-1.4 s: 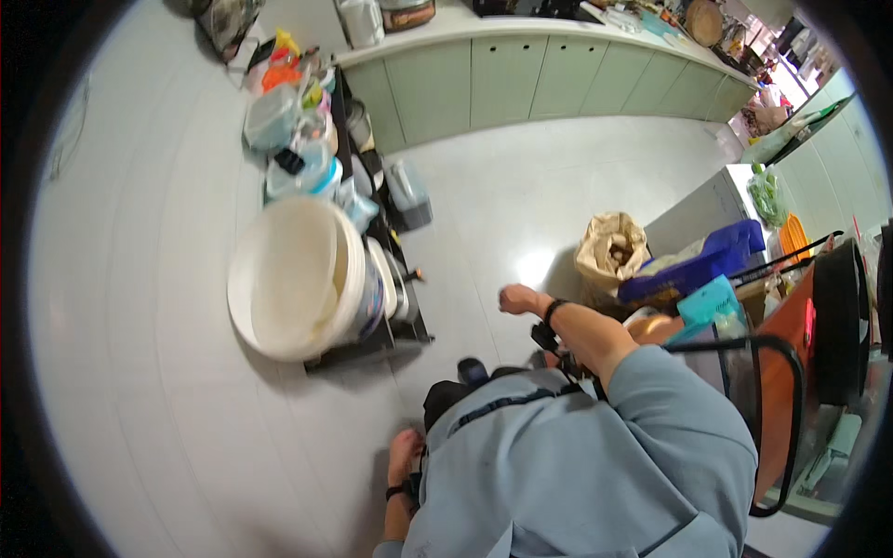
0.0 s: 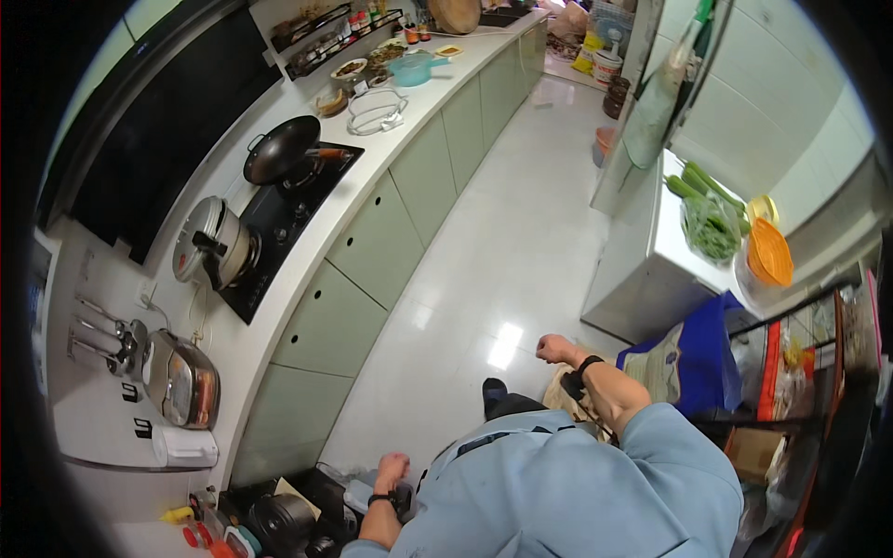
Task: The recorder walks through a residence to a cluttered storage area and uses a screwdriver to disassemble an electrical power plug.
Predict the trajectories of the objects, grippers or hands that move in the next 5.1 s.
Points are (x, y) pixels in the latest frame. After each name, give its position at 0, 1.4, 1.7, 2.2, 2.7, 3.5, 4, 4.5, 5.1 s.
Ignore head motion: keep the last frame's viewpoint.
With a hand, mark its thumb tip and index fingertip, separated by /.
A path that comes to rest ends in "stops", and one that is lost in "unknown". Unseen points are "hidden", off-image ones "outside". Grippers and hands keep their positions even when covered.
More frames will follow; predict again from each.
left hand: (407, 457)/(410, 461) (479, 168)/(478, 172) (501, 141)/(500, 145) (511, 99)/(510, 103) (526, 79)/(526, 84) (531, 64)/(531, 68) (535, 70)/(534, 76) (528, 97)/(527, 104) (537, 139)/(537, 140)
right hand: (538, 354)/(540, 353) (597, 202)/(595, 201) (597, 169)/(598, 173) (598, 131)/(598, 133) (599, 102)/(601, 105) (587, 76)/(587, 80) (584, 74)/(584, 78) (538, 64)/(539, 68) (438, 58)/(440, 67)

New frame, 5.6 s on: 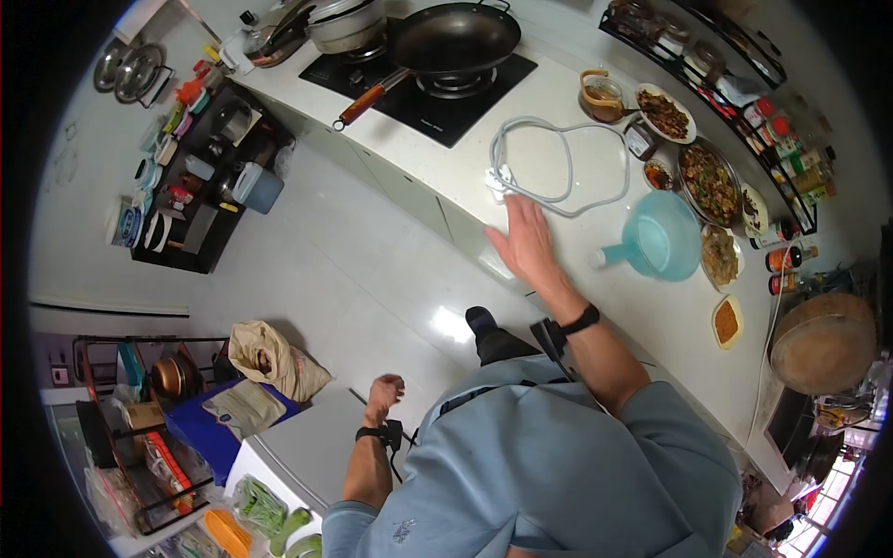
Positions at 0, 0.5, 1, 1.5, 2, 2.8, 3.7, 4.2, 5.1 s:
white power strip with grey cord and plug: (555, 167) (465, 185) (215, 305) (169, 277) (240, 215) hidden hidden hidden (132, 336)
left hand: (402, 381)/(404, 380) (352, 314)/(357, 315) (206, 301)/(217, 291) (163, 278)/(170, 270) (198, 310)/(202, 311) (163, 297)/(166, 302) (158, 348)/(161, 351) (156, 367)/(160, 368) (130, 372)/(133, 372)
right hand: (492, 231)/(504, 200) (418, 222)/(433, 193) (223, 309)/(223, 296) (170, 271)/(177, 279) (242, 227)/(246, 221) (182, 240)/(189, 237) (146, 279)/(151, 277) (139, 309)/(144, 306) (129, 338)/(133, 339)

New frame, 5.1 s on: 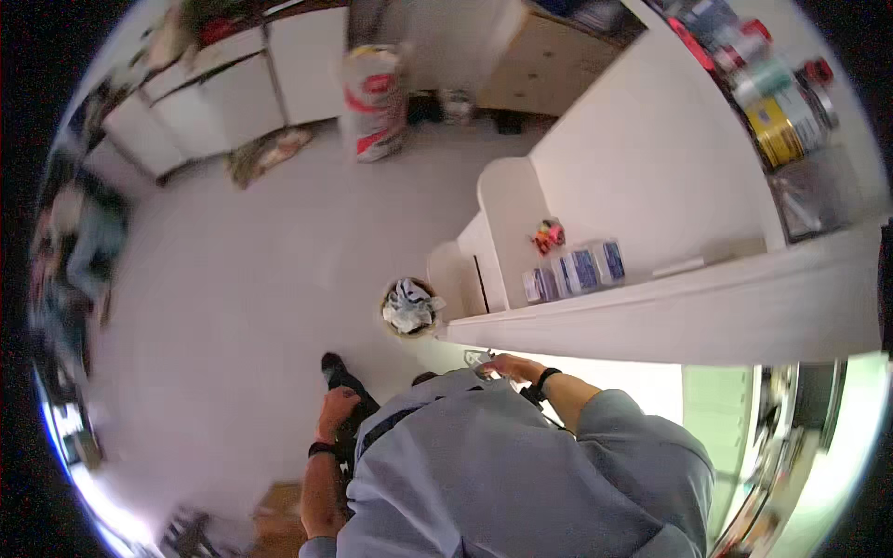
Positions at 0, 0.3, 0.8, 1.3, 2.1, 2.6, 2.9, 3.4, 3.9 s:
white power strip with grey cord and plug: (479, 360) (450, 350) (422, 267) (443, 241) (436, 219) (446, 218) (443, 222) (433, 219) (469, 184)
left hand: (356, 399)/(352, 394) (319, 312)/(317, 309) (457, 211)/(463, 210) (640, 269)/(681, 266) (649, 281)/(690, 271) (649, 275)/(702, 260) (646, 279)/(701, 269) (538, 231)/(553, 242) (468, 136)/(465, 151)
right hand: (483, 369)/(481, 371) (452, 359)/(443, 357) (405, 258)/(412, 267) (418, 224)/(423, 247) (415, 201)/(418, 218) (424, 203)/(426, 227) (427, 209)/(427, 233) (423, 207)/(433, 230) (447, 191)/(467, 188)

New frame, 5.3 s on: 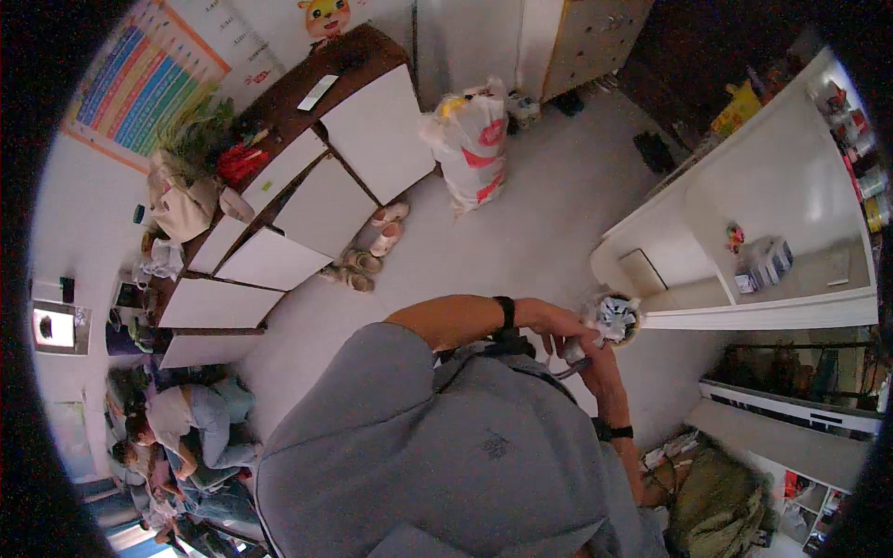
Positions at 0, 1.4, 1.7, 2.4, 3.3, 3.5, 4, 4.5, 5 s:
white power strip with grey cord and plug: (572, 354) (375, 307) (333, 289) (288, 248) (272, 254) (268, 256) (273, 268) (308, 304) (424, 411)
left hand: (595, 336)/(585, 347) (342, 319)/(354, 322) (323, 292)/(338, 297) (279, 236)/(297, 240) (270, 243)/(281, 254) (264, 245)/(276, 255) (264, 255)/(280, 268) (294, 304)/(308, 306) (370, 337)/(366, 342)
right hand: (574, 347)/(577, 332) (369, 299)/(374, 302) (326, 292)/(333, 287) (283, 255)/(293, 254) (269, 257)/(281, 260) (269, 257)/(281, 263) (266, 281)/(278, 275) (317, 307)/(327, 305) (484, 465)/(489, 454)

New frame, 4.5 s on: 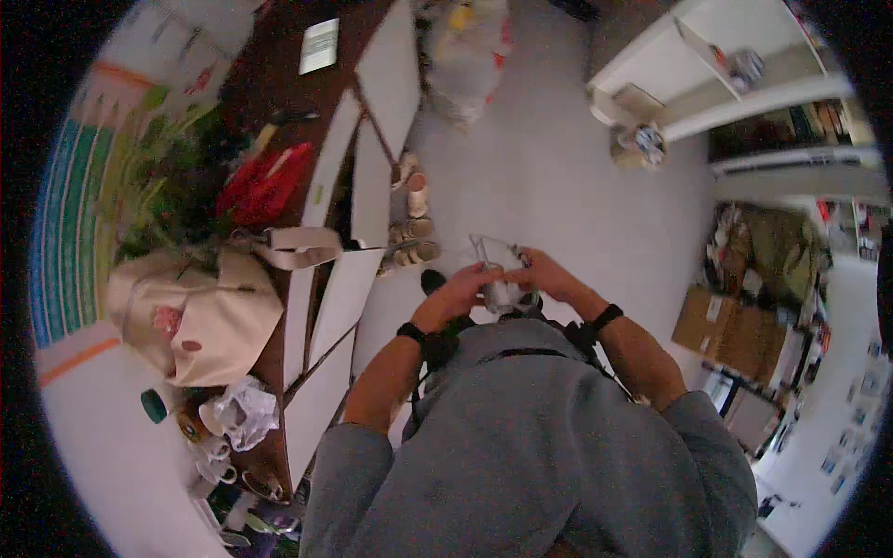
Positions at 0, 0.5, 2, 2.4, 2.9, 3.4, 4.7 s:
white power strip with grey cord and plug: (500, 279) (672, 271) (788, 220) (788, 189) (783, 131) (772, 90) (750, 41)
left hand: (502, 287)/(506, 279) (625, 239)/(621, 248) (787, 206)/(787, 218) (787, 168)/(791, 183) (790, 134)/(784, 134) (772, 87)/(768, 85) (751, 47)/(748, 47)
right hand: (507, 274)/(509, 266) (708, 282)/(701, 275) (793, 217)/(791, 215) (789, 187)/(786, 189) (783, 135)/(782, 133) (782, 91)/(780, 94) (754, 40)/(751, 37)

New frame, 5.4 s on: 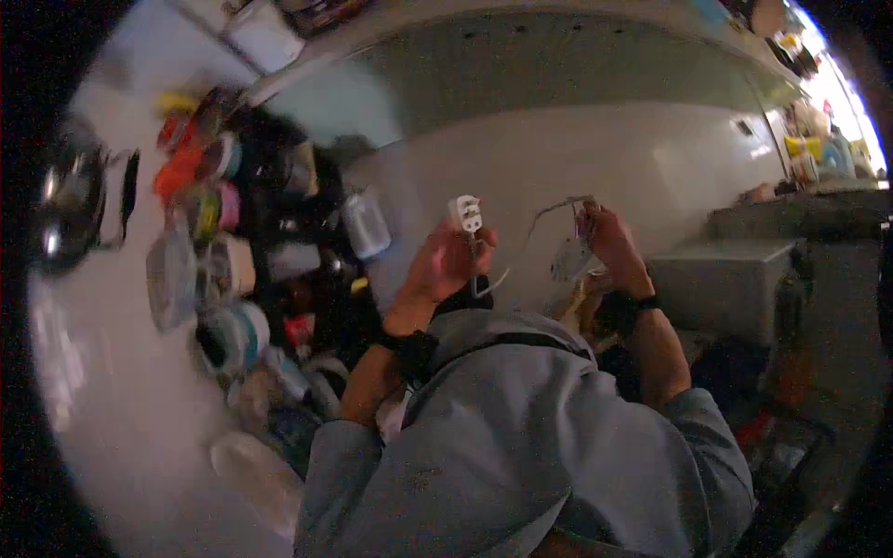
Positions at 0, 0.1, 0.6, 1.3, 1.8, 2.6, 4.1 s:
white power strip with grey cord and plug: (537, 244) (562, 211) (647, 132) (720, 141) (737, 146) (614, 205) (520, 468)
left hand: (463, 228)/(479, 216) (483, 159)/(505, 167) (603, 72)/(599, 83) (719, 118)/(715, 124) (742, 140)/(733, 140) (627, 186)/(615, 183) (567, 351)/(564, 343)
right hand: (579, 214)/(577, 211) (605, 205)/(602, 206) (678, 173)/(674, 172) (724, 150)/(720, 150) (735, 136)/(731, 143) (615, 211)/(611, 220) (542, 446)/(533, 446)

